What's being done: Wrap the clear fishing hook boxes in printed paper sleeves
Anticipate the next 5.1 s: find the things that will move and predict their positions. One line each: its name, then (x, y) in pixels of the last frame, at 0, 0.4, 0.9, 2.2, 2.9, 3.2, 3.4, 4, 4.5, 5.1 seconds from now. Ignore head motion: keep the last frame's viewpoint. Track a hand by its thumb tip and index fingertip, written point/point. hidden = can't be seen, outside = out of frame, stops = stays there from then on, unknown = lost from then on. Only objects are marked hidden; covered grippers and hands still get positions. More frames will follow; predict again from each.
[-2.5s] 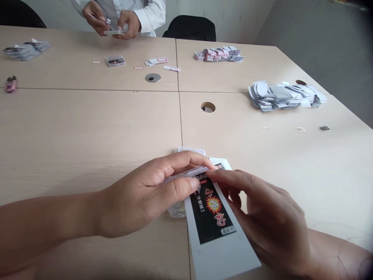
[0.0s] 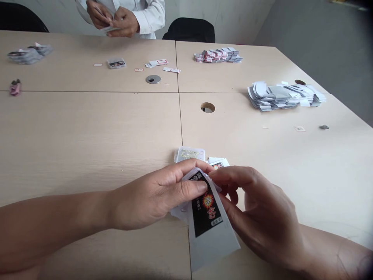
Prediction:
clear plastic hook box: (184, 198) (186, 183) (186, 181) (179, 178) (177, 180) (173, 181) (170, 181) (178, 175) (176, 174) (174, 172)
black printed label: (206, 205) (194, 195) (190, 189) (184, 175) (180, 165) (178, 149) (175, 147) (186, 185) (184, 181) (182, 177)
white backing paper: (213, 236) (199, 208) (200, 198) (196, 195) (192, 191) (194, 169) (192, 170) (200, 212) (201, 207) (204, 193)
left hand: (212, 180)/(229, 175) (212, 175)/(226, 176) (209, 176)/(227, 182) (201, 176)/(216, 176) (200, 166)/(209, 158) (194, 149)/(203, 150) (197, 150)/(199, 150) (202, 186)/(212, 170) (203, 183)/(212, 174) (203, 177)/(210, 172)
right hand: (214, 190)/(214, 189) (214, 188)/(216, 189) (212, 191)/(213, 186) (218, 186)/(218, 184) (236, 193)/(270, 151) unknown

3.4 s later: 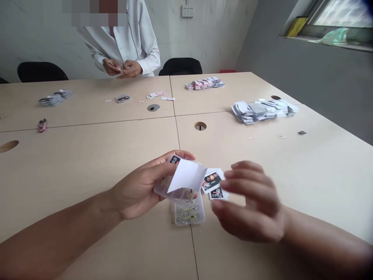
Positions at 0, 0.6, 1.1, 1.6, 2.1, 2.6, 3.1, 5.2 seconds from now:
clear plastic hook box: (173, 185) (179, 181) (177, 181) (176, 179) (175, 179) (176, 175) (181, 181) (176, 189)
black printed label: (175, 160) (186, 189) (184, 187) (182, 184) (181, 182) (180, 175) (184, 183) (176, 185)
white backing paper: (188, 176) (198, 209) (198, 205) (200, 194) (201, 191) (202, 184) (203, 190) (205, 199)
left hand: (189, 160)/(193, 161) (196, 187)/(203, 175) (197, 185)/(204, 178) (197, 181)/(202, 177) (195, 180)/(199, 176) (195, 175)/(198, 170) (198, 180)/(202, 177) (197, 186)/(199, 182)
right hand: (221, 199)/(211, 197) (214, 195)/(202, 200) (216, 197)/(206, 204) (217, 198)/(208, 204) (219, 198)/(210, 202) (215, 206)/(208, 194) (203, 188)/(206, 174) unknown

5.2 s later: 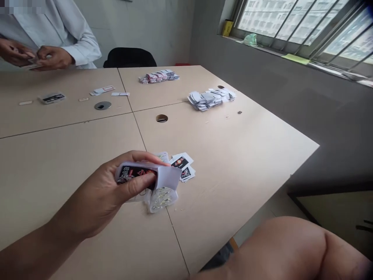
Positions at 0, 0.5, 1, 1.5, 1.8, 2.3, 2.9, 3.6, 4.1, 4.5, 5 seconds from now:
clear plastic hook box: (138, 178) (141, 178) (150, 178) (149, 178) (148, 177) (146, 177) (145, 176) (139, 171) (133, 173) (140, 176) (140, 176)
black printed label: (137, 174) (145, 177) (153, 179) (150, 178) (150, 177) (149, 178) (148, 177) (136, 168) (136, 161) (145, 164) (146, 164)
white backing paper: (167, 178) (161, 173) (164, 180) (164, 175) (164, 174) (166, 172) (168, 171) (162, 172) (178, 145) (162, 143) (162, 143)
left hand: (157, 170)/(160, 166) (159, 172)/(164, 167) (166, 174)/(170, 171) (164, 172)/(168, 170) (163, 173)/(167, 171) (163, 174)/(167, 171) (162, 173)/(166, 169) (154, 165)/(156, 159) (143, 150)/(148, 151) (138, 150)/(158, 153) (138, 150)/(158, 153)

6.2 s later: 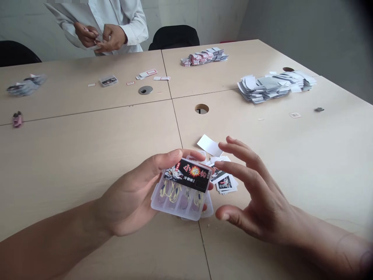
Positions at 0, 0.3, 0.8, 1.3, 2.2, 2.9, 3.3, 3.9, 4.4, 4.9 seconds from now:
clear plastic hook box: (182, 189) (189, 190) (195, 192) (195, 191) (195, 192) (198, 199) (198, 199) (199, 196) (199, 195) (200, 191)
black printed label: (189, 174) (194, 176) (199, 179) (199, 178) (197, 183) (201, 184) (200, 185) (202, 184) (202, 182) (203, 177)
left hand: (183, 150)/(205, 160) (186, 147)/(209, 158) (202, 181)/(205, 159) (202, 180)/(206, 159) (200, 174)/(207, 159) (189, 170)/(201, 147) (187, 162)/(201, 148) (195, 184)/(202, 150) (196, 213)/(208, 157) (201, 231)/(216, 151)
right hand: (215, 219)/(215, 166) (203, 242)/(207, 173) (204, 226)/(214, 177) (206, 220)/(212, 177) (206, 215)/(203, 191) (209, 235)/(215, 184) (209, 233)/(214, 189) (210, 225)/(211, 194) (209, 223)/(207, 200) (210, 222)/(207, 196)

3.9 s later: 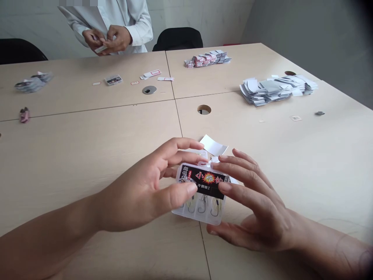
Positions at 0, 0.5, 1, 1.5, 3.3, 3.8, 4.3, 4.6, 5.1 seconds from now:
clear plastic hook box: (200, 193) (201, 192) (201, 188) (200, 185) (144, 107) stops
black printed label: (203, 181) (203, 180) (205, 174) (204, 171) (144, 102) stops
left hand: (197, 180)/(205, 149) (198, 209)/(210, 156) (202, 225)/(218, 149) (196, 210)/(222, 147) (149, 109)/(148, 98) (149, 110)/(143, 92) (179, 118)/(174, 93) (193, 178)/(201, 139) (191, 175)/(202, 140)
right hand: (211, 221)/(212, 190) (209, 219)/(208, 196) (211, 218)/(208, 193) (209, 211)/(202, 184) unknown

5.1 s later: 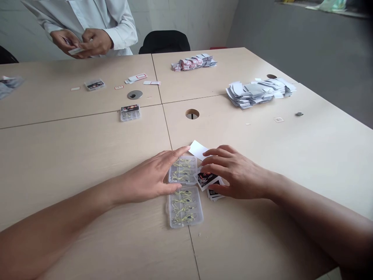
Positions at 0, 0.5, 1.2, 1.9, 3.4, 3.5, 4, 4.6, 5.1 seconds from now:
clear plastic hook box: (183, 170) (174, 152) (187, 172) (178, 157) (185, 171) stops
black printed label: (207, 178) (207, 178) (216, 169) (219, 161) (203, 203) (202, 203) (199, 193) (198, 193) (201, 195)
left hand: (181, 184)/(191, 147) (175, 168)/(174, 128) (180, 189)/(196, 145) (178, 173)/(176, 130) (189, 186)/(198, 178) (187, 188)/(200, 181) (189, 192)/(195, 187) (191, 191)/(187, 196) (191, 194)/(190, 198)
right hand: (209, 183)/(202, 175) (209, 184)/(201, 174) (212, 176)/(205, 164) (215, 160)/(210, 154) (205, 196)/(200, 176) (205, 193)/(201, 184) (202, 191)/(205, 185) (202, 188)/(208, 190) (201, 186)/(206, 188)

